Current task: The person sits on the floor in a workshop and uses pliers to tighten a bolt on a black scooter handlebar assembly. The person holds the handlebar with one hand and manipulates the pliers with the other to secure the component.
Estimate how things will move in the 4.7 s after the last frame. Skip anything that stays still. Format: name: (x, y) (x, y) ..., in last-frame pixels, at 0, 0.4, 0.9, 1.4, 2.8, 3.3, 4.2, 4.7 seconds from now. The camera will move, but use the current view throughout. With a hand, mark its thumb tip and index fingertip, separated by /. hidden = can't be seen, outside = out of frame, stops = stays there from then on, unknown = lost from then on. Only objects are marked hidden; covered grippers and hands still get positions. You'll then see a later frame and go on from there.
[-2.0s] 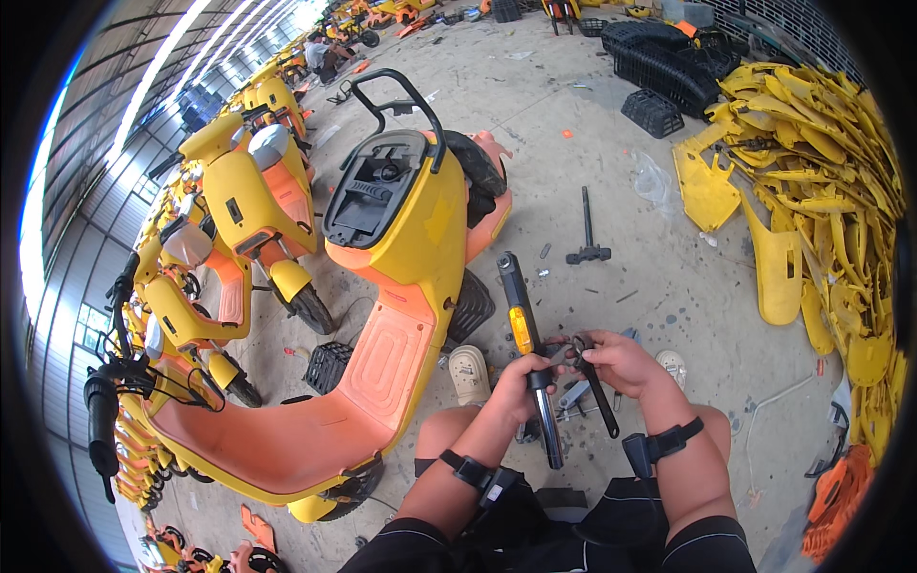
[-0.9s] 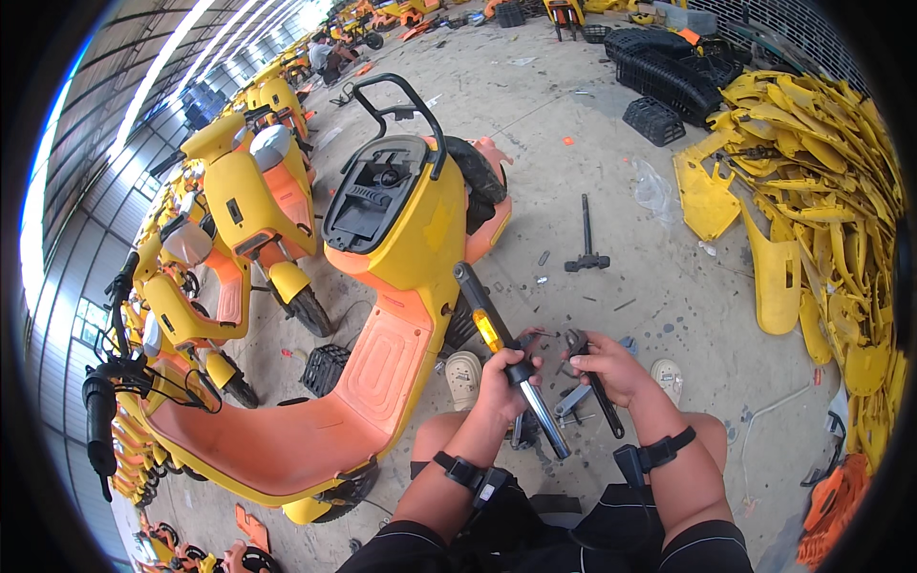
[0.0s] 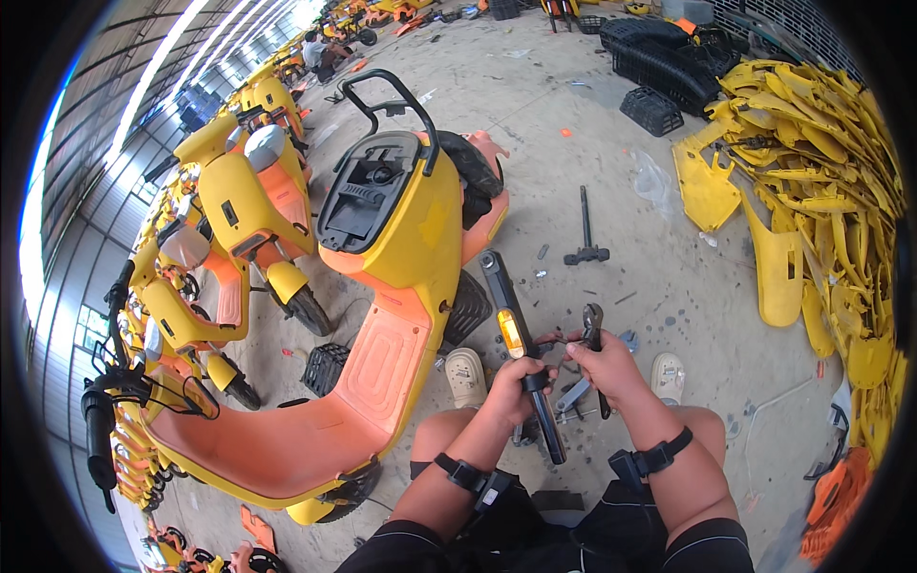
black fork tube with orange reflector: (523, 354) (513, 348) (491, 347) (495, 343) (534, 329) (538, 330) (518, 334) (524, 332)
black adjustable wrench: (598, 358) (603, 350) (586, 353) (581, 354) (576, 349) (578, 349) (562, 357) (559, 363)
thin metal hex key: (556, 340) (568, 324) (545, 346) (541, 348) (535, 344) (535, 346) (520, 343) (524, 347)
left hand: (538, 365)/(551, 341) (530, 355)/(536, 331) (533, 364)/(505, 322) (536, 361)/(504, 321) (547, 357)/(534, 329) (541, 348)/(539, 331) (511, 336)/(522, 343) (516, 339)/(528, 346)
right hand: (571, 347)/(572, 343) (581, 335)/(580, 338) (563, 352)/(559, 347) (557, 352)/(554, 348) (558, 357)/(562, 346) (560, 359)/(562, 350) (563, 360)/(564, 375) (566, 366)/(560, 376)

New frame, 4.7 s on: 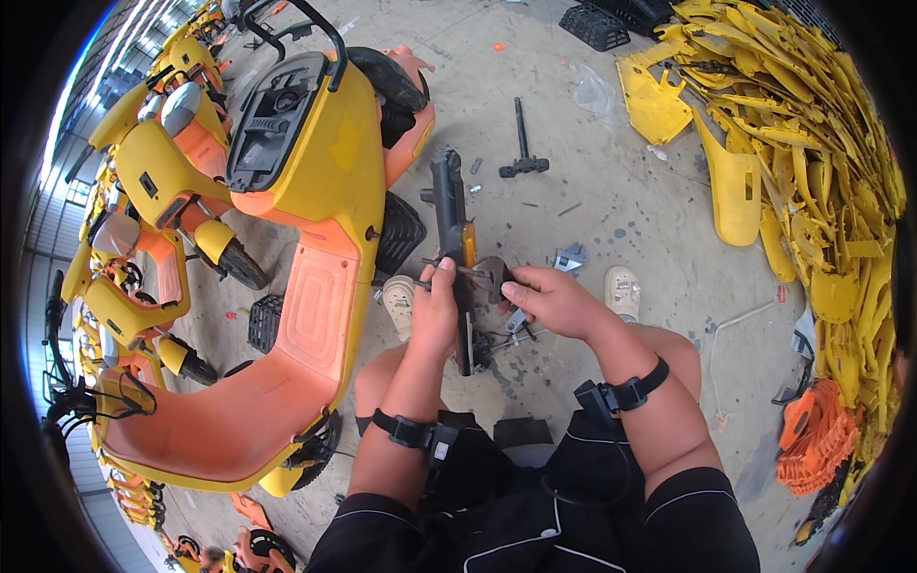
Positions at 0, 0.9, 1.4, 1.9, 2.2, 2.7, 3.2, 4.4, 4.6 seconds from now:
black fork tube with orange reflector: (454, 251) (456, 252) (450, 251) (463, 246) (471, 262) (486, 260) (490, 255) stops
black adjustable wrench: (499, 282) (498, 281) (509, 284) (519, 286) (513, 282) (505, 302) (517, 287) (505, 295) (507, 294)
left hand: (446, 259)/(461, 266) (454, 259)/(457, 254) (451, 258)/(452, 250) (473, 264)/(467, 259) (495, 287)/(481, 269) (479, 287)/(466, 250) (498, 284)/(487, 254) (489, 269)/(486, 270) (492, 275)/(486, 270)
right hand: (507, 286)/(502, 297) (498, 287)/(505, 300) (494, 297)/(505, 258) (500, 295)/(509, 249) (505, 292)/(516, 263) (508, 313)/(509, 295) (517, 301)/(517, 277) (511, 307)/(512, 288) (513, 309)/(514, 289)

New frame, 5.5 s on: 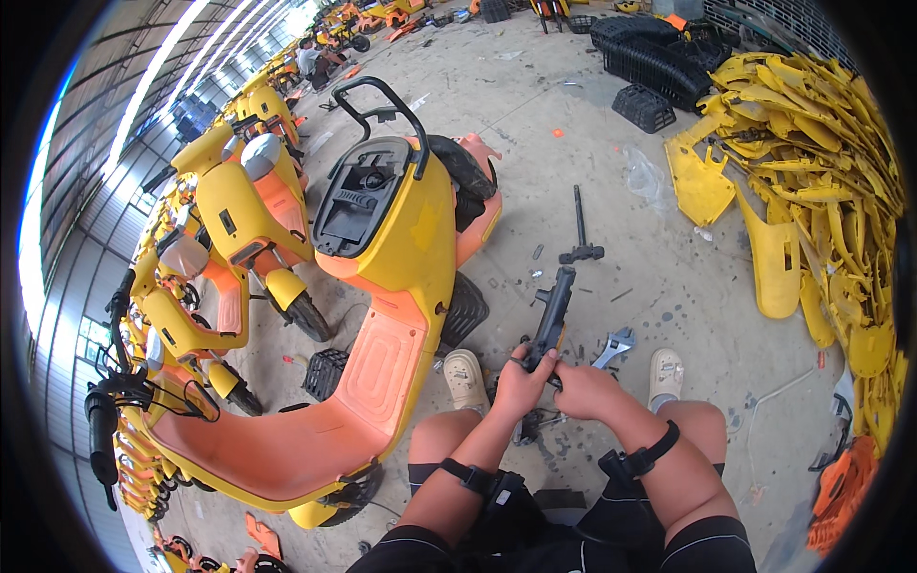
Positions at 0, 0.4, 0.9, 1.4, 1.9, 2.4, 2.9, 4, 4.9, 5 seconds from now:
black fork tube with orange reflector: (545, 340) (549, 339) (539, 336) (517, 334) (532, 341) (536, 338) (539, 338) (522, 336) (509, 334) (509, 334)
black adjustable wrench: (556, 381) (559, 380) (561, 380) (578, 379) (572, 358) (575, 351) (576, 348) (580, 360) (561, 348) (561, 348)
left hand: (551, 355)/(542, 358) (555, 355)/(538, 349) (545, 350)/(531, 349) (522, 337)/(524, 342) (540, 342)/(541, 345) (546, 349)/(542, 347) (545, 353)/(542, 351) (517, 336)/(527, 350) (503, 334)/(515, 349) (504, 334)/(515, 350)
right hand: (562, 394)/(560, 376) (558, 397)/(561, 379) (562, 404)/(574, 387) (549, 364)/(558, 354) (552, 358)/(563, 344) (559, 348)/(566, 337) (560, 348)/(567, 339) (554, 355)/(558, 343) stops

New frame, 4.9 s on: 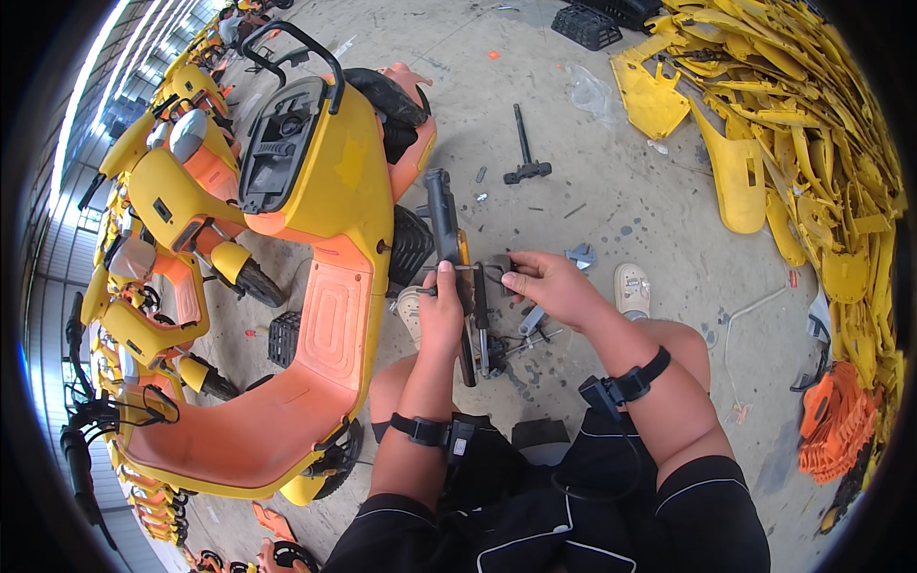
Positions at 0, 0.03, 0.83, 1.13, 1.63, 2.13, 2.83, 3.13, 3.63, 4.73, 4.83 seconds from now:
black fork tube with orange reflector: (451, 262) (451, 262) (459, 262) (461, 262) (461, 263) (457, 262) (457, 262) (457, 262) (461, 262) (469, 256) (474, 257)
left hand: (444, 263)/(461, 278) (445, 263)/(461, 278) (457, 264)/(465, 281) (461, 264)/(469, 278) (463, 264)/(467, 274) (459, 265)/(464, 274) (459, 266)/(466, 276) (461, 267)/(464, 273) (465, 269)/(462, 273) (482, 275)/(461, 266) (485, 275)/(463, 265)
right hand: (508, 280)/(499, 262) (508, 281)/(500, 262) (507, 284)/(505, 263) (503, 283)/(509, 264) (499, 288)/(506, 268) (503, 284)/(508, 266) (504, 288)/(498, 261) (502, 290)/(508, 274) (502, 301)/(513, 263) (500, 293)/(512, 274) (501, 296)/(515, 279)

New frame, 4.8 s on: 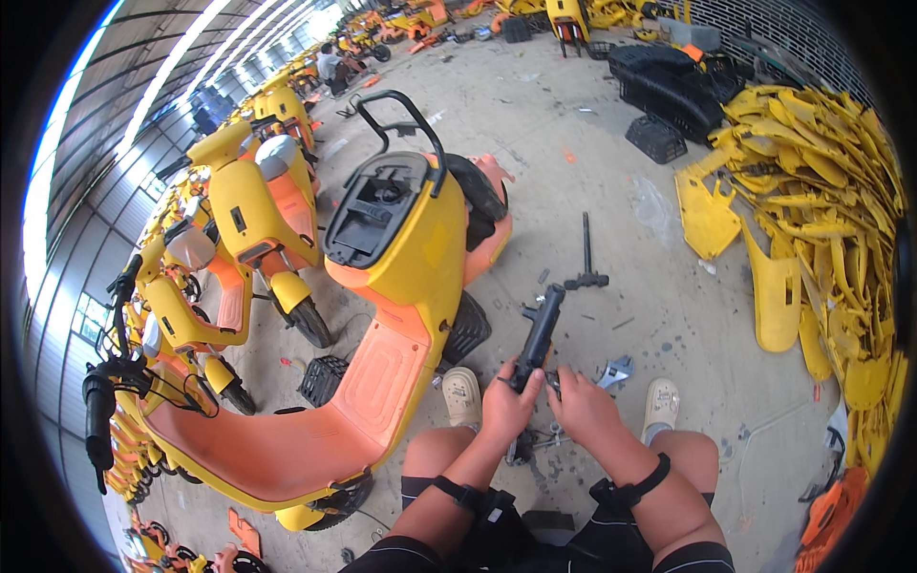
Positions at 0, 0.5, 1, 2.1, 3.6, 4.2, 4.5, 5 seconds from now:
black fork tube with orange reflector: (533, 354) (531, 355) (538, 354) (555, 362) (558, 362) (558, 366) (556, 361) (518, 351)
black adjustable wrench: (555, 384) (556, 387) (556, 394) (569, 387) (565, 404) (575, 401) (575, 399) (605, 384)
left hand: (541, 371)/(521, 359) (541, 374)/(516, 358) (541, 384)/(516, 354) (553, 387)/(535, 355) (546, 377)/(541, 373) (549, 379)/(542, 376) (550, 376)/(543, 370) (514, 355)/(519, 364)
right hand: (550, 391)/(565, 379) (550, 392)/(562, 386) (547, 400)/(559, 397) (554, 394)/(556, 382) (552, 414)/(564, 409) (562, 413)/(570, 403) (566, 414)/(572, 402) (604, 346)/(591, 349)

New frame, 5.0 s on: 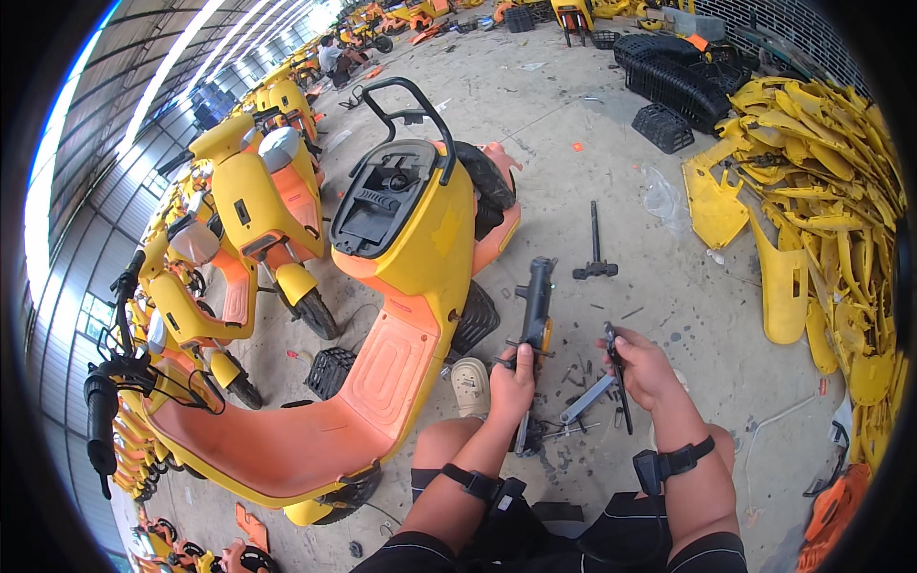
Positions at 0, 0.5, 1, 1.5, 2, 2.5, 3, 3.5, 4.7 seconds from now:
black fork tube with orange reflector: (532, 341) (531, 340) (531, 341) (534, 343) (532, 343) (538, 346) (538, 345) (543, 342) (551, 345)
black adjustable wrench: (619, 375) (586, 394) (585, 388) (576, 383) (577, 380) (573, 371) (572, 369) (583, 369) (589, 368)
left hand: (527, 345)/(532, 354) (522, 343)/(530, 357) (519, 340)/(533, 359) (520, 341)/(536, 365) (518, 339)/(537, 365) (522, 340)/(542, 368) (523, 341)/(543, 368) (535, 348)/(541, 364) (547, 350)/(550, 357)
right hand: (618, 336)/(605, 339) (571, 372)/(569, 367) (571, 375)/(568, 362) (567, 378)/(568, 364) (567, 379)/(567, 365) (561, 379)/(566, 364) (563, 376)/(564, 365) (566, 378)/(572, 365) (577, 373)/(582, 368)

